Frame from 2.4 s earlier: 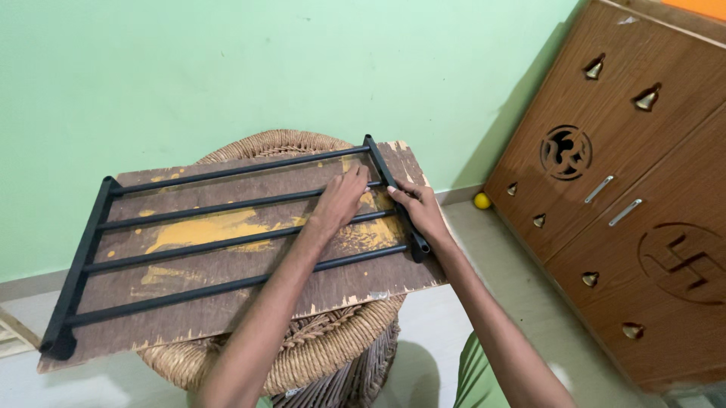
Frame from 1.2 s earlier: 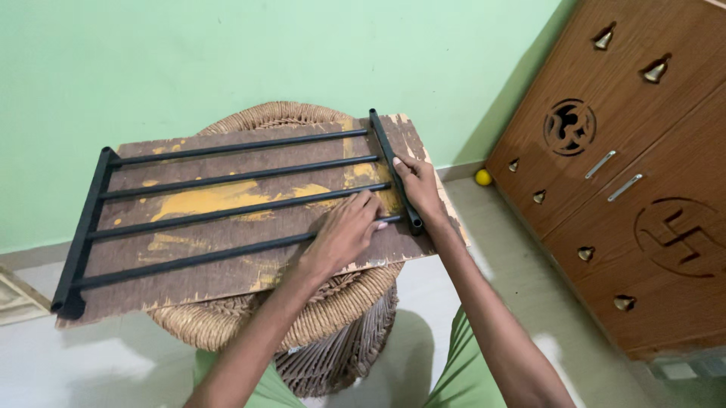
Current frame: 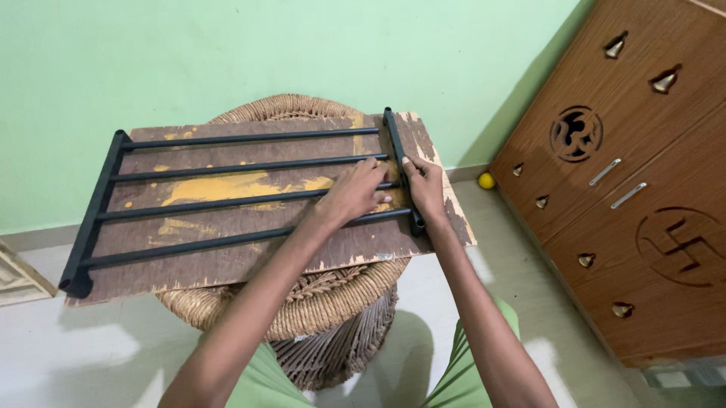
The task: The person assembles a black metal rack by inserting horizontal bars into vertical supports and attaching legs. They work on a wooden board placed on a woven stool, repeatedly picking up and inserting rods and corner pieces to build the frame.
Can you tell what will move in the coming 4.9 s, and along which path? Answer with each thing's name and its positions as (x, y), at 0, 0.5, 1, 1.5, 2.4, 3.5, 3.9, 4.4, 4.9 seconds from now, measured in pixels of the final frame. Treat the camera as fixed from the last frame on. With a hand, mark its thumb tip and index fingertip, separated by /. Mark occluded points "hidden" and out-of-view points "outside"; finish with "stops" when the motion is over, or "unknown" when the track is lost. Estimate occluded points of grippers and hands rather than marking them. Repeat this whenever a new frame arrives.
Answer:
black metal rack shelf with four bars: (247, 190) (248, 187) (248, 187) (247, 186) (248, 188) (270, 188) stops
black rack side support: (403, 165) (403, 166) (404, 165) (403, 167) (403, 167) (420, 163) stops
left hand: (387, 195)/(378, 181) (384, 183)/(385, 171) (382, 183)/(384, 174) (380, 185)/(386, 171) (380, 185)/(387, 173) (396, 156)/(401, 151) (386, 150)/(389, 144) (383, 146)/(386, 138) (390, 150)/(393, 141)
right hand: (404, 161)/(402, 158) (404, 162)/(402, 160) (405, 160)/(402, 156) (404, 162)/(402, 158) (403, 163)/(400, 156) (422, 160)/(417, 153) stops

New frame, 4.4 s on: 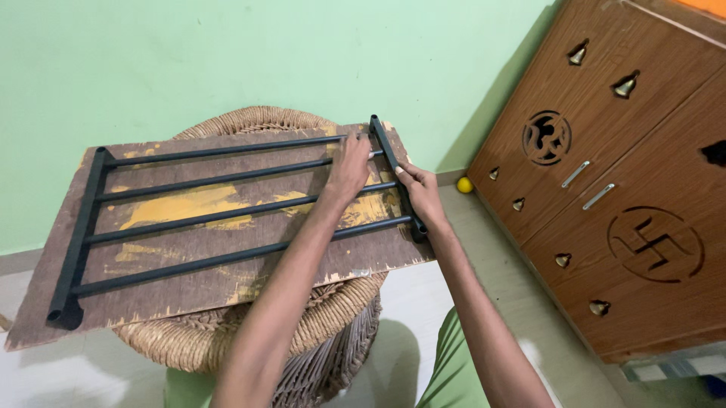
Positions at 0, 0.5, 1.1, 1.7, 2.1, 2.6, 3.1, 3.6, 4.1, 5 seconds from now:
right hand: (399, 170)/(397, 163) (399, 172)/(396, 167) (397, 174)/(393, 170) (399, 175)/(396, 168) (399, 175)/(395, 168) (399, 175)/(397, 168) (399, 175)/(397, 168) (400, 173)/(397, 166) (400, 173)/(399, 164) (397, 155)/(394, 160)

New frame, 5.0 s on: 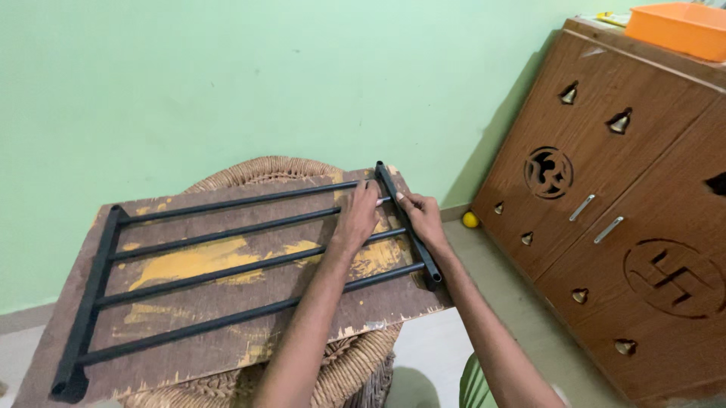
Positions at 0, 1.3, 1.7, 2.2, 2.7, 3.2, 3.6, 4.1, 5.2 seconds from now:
left hand: (373, 206)/(374, 192) (377, 210)/(379, 197) (357, 186)/(352, 180) (362, 175)/(363, 166) (365, 176)/(363, 170) (364, 175)/(362, 169) (364, 177)/(363, 171) (361, 176)/(359, 162) (354, 218)/(356, 208)
right hand: (400, 197)/(398, 201) (398, 197)/(397, 203) (396, 193)/(398, 190) (377, 181)/(383, 165) (377, 183)/(381, 169) (379, 182)/(380, 170) (377, 183)/(377, 171) (379, 177)/(381, 168) (396, 209)/(391, 211)

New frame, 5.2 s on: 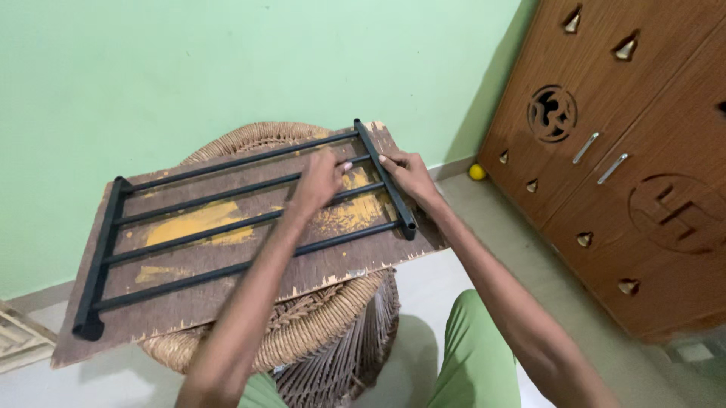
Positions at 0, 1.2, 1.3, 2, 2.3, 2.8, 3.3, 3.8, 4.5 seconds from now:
black metal rack shelf with four bars: (245, 213) (241, 213) (239, 213) (252, 208) (245, 210) (259, 207) (263, 216) (243, 209) (316, 166)
left hand: (342, 172)/(344, 162) (376, 223)/(390, 191) (376, 223)/(390, 186) (358, 229)/(357, 219) (355, 231)/(357, 217) (143, 205)/(128, 183) (147, 231)/(123, 209) (220, 199)/(198, 165) (380, 231)/(389, 204)
right hand: (382, 159)/(379, 163) (403, 230)/(406, 202) (401, 229)/(404, 199) (407, 169)/(394, 166) (386, 171)/(374, 169) (363, 173)/(375, 140) (355, 182)/(373, 145) (387, 165)/(400, 140) outside

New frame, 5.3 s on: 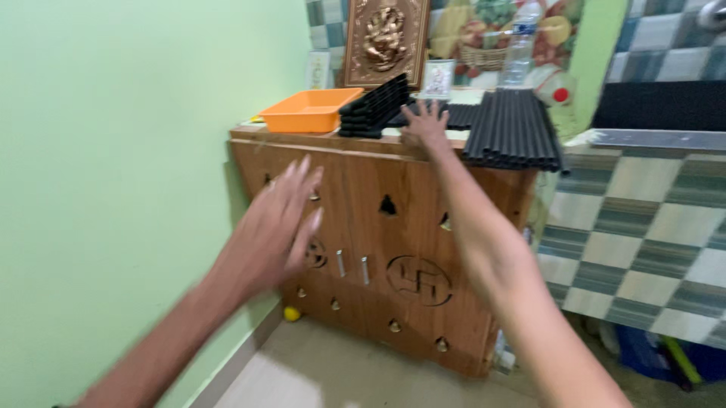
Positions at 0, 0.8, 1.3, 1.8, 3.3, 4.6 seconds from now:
short black rod: hidden hidden hidden (437, 90) outside outside
short black rod: hidden hidden hidden (441, 97) outside outside
pair of short black rods: hidden hidden hidden (431, 96) outside outside
left hand: (309, 224)/(305, 180) (398, 164)/(395, 142) (399, 173)/(390, 147) (398, 174)/(389, 139) outside outside
right hand: (400, 131)/(405, 106) (411, 126)/(415, 106) (410, 128)/(417, 114) (426, 107)/(423, 102) outside outside

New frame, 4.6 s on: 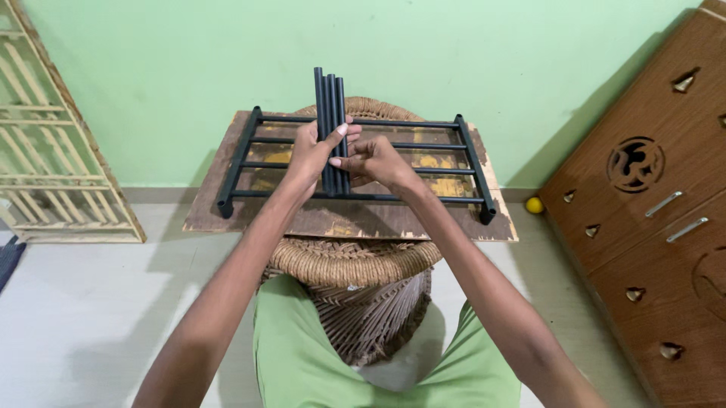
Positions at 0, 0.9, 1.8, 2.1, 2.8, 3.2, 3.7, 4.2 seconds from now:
short black rod: (343, 134) (262, 131) (190, 150) (191, 152) (196, 154) (198, 148) (191, 148) (191, 148)
short black rod: (335, 131) (261, 126) (196, 139) (197, 143) (208, 152) (208, 149) (255, 127) (296, 71)
pair of short black rods: (323, 129) (163, 145) (191, 206) (193, 207) (196, 207) (200, 201) (197, 198) (229, 214)
left hand: (343, 127)/(347, 120) (182, 139)/(192, 142) (220, 203)/(207, 196) (219, 206)/(205, 199) (219, 206)/(210, 206) (223, 205)/(214, 208) (216, 187)/(209, 204) (234, 199)/(217, 177)
right hand: (337, 162)/(339, 165) (255, 168)/(256, 133) (203, 180)/(203, 157) (202, 181)/(202, 156) (212, 192)/(207, 163) (215, 188)/(213, 159) (245, 138)/(249, 116) (291, 82)/(292, 72)

